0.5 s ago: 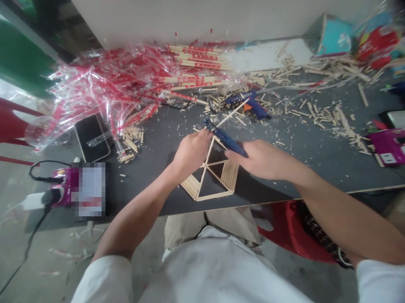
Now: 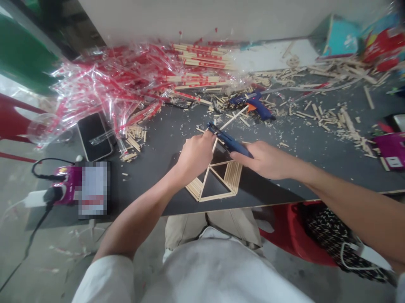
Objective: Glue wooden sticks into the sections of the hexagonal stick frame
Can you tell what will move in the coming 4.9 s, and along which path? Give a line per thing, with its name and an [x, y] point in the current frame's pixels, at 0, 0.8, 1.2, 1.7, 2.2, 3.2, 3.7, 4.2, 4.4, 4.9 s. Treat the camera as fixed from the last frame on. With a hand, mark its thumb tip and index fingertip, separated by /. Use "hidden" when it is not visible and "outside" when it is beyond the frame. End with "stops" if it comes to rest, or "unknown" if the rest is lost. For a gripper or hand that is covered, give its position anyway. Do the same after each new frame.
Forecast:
blue-handled cutter: [230, 141] [264, 145] [305, 138] [309, 139] stops
wooden stick: [215, 135] hidden hidden [208, 135] [204, 133] [199, 139] [203, 139] [208, 137] [208, 137] [199, 139]
left hand: [208, 140]/[209, 142] [198, 125]/[199, 129] [198, 128]/[203, 127] [208, 136]/[203, 138] [201, 133]/[202, 134] [191, 125]/[194, 126] [202, 139]/[201, 137] [202, 137]/[201, 142] [202, 138]/[201, 141] [196, 130]/[195, 132]
right hand: [229, 154]/[245, 161] [258, 157]/[271, 164] [292, 151]/[315, 139] [255, 134]/[251, 131] [216, 131]/[213, 133] [208, 139]/[208, 143] [208, 138]/[208, 142] [214, 129]/[213, 133] [211, 134]/[211, 137] [211, 135]/[211, 138]

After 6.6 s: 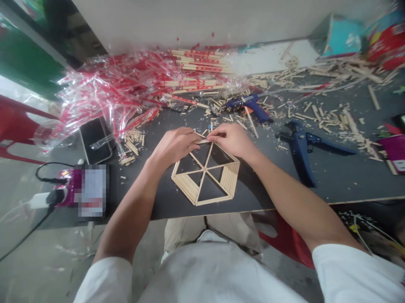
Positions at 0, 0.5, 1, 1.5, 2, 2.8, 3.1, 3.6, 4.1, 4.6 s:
blue hot glue gun: [249, 104] [249, 104] [249, 104] [249, 104] [252, 97] [228, 109] [228, 108] [230, 107] [229, 107] [243, 98]
wooden stick: [203, 141] [203, 141] [206, 141] [203, 132] [184, 120] stops
left hand: [199, 144]/[200, 143] [199, 144]/[199, 145] [202, 143]/[200, 145] [201, 134]/[202, 135] [187, 115]/[183, 121] [189, 114]/[187, 121] [190, 114]/[187, 122] [188, 114]/[187, 122] [189, 114]/[187, 123] [191, 122]/[190, 123]
right hand: [209, 139]/[206, 140] [211, 139]/[207, 140] [211, 139]/[207, 140] [257, 105]/[257, 100] [255, 107]/[260, 102] [228, 122]/[229, 118] [230, 120]/[231, 118] [231, 119]/[232, 117] [231, 119]/[232, 116] [234, 114]/[240, 103]

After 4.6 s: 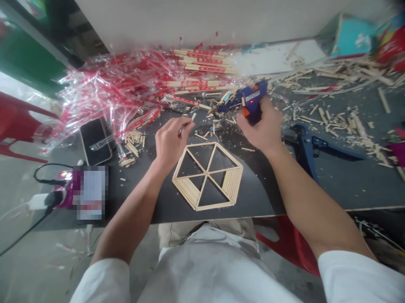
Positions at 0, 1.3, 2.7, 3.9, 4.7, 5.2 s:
blue hot glue gun: [247, 100] [241, 103] [248, 109] stops
wooden stick: [189, 123] [198, 123] [203, 134] [195, 147] stops
left hand: [193, 124]/[191, 125] [194, 128]/[198, 126] [212, 131]/[204, 137] [190, 121]/[190, 128] stops
right hand: [238, 116]/[244, 105] [238, 117]/[242, 112] [211, 139]/[211, 135] [201, 144]/[197, 150] stops

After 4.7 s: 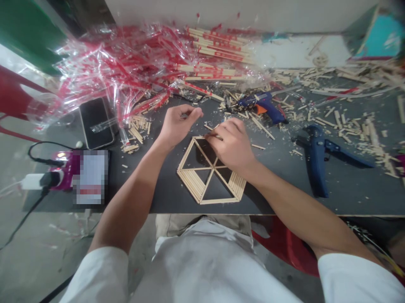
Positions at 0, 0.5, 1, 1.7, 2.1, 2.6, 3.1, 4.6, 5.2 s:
wooden stick: [202, 138] [202, 138] [201, 139] [212, 137] [216, 136] [217, 136] [218, 136] [213, 137] [215, 136]
left hand: [203, 108]/[201, 118] [200, 110]/[201, 118] [202, 112]/[202, 120] [216, 138]/[215, 135] [216, 139]/[218, 139] [213, 138]/[215, 140] [216, 138]/[212, 143] [206, 137]/[206, 140] [209, 139]/[207, 142]
right hand: [209, 136]/[207, 144] [209, 136]/[207, 143] [207, 137]/[206, 143] [239, 115]/[230, 117] [230, 136]/[225, 136] [225, 142]/[225, 137] [224, 141]/[226, 139] [224, 134]/[224, 136] [224, 136]/[224, 137]

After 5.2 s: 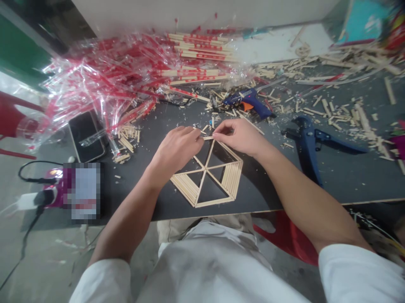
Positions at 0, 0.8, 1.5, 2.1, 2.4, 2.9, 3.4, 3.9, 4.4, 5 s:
left hand: [198, 142]/[197, 145] [200, 142]/[195, 148] [197, 143]/[196, 146] [189, 130]/[193, 132] [182, 128]/[186, 130] [182, 135]/[182, 141] [192, 136]/[193, 135] [203, 142]/[206, 142] [204, 142]/[203, 145] [206, 141]/[202, 146]
right hand: [213, 137]/[214, 138] [207, 140]/[216, 138] [212, 139]/[217, 139] [224, 119]/[230, 130] [216, 129]/[221, 132] [217, 127]/[215, 133] [216, 132]/[214, 129] [214, 138]/[216, 138] [212, 140]/[217, 137] [213, 141]/[217, 136]

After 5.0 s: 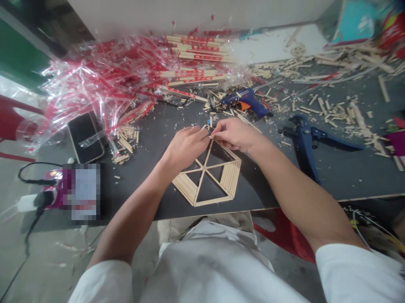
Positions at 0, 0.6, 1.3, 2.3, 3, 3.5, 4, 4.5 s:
hexagonal stick frame: [205, 169] [205, 169] [205, 169] [205, 169] [204, 169] [211, 161] stops
wooden stick: [197, 139] [197, 139] [197, 139] [197, 139] [197, 139] [204, 126] [204, 131] [205, 131]
left hand: [205, 140]/[201, 146] [204, 142]/[202, 146] [204, 143]/[202, 147] [202, 141]/[202, 138] [183, 127]/[177, 137] [199, 130]/[192, 142] [196, 121]/[194, 142] [197, 136]/[191, 141]
right hand: [211, 140]/[216, 135] [213, 140]/[216, 134] [212, 140]/[215, 134] [220, 123]/[224, 132] [216, 143]/[216, 140] [215, 129]/[217, 128] [217, 134]/[220, 134] [219, 135]/[221, 133]

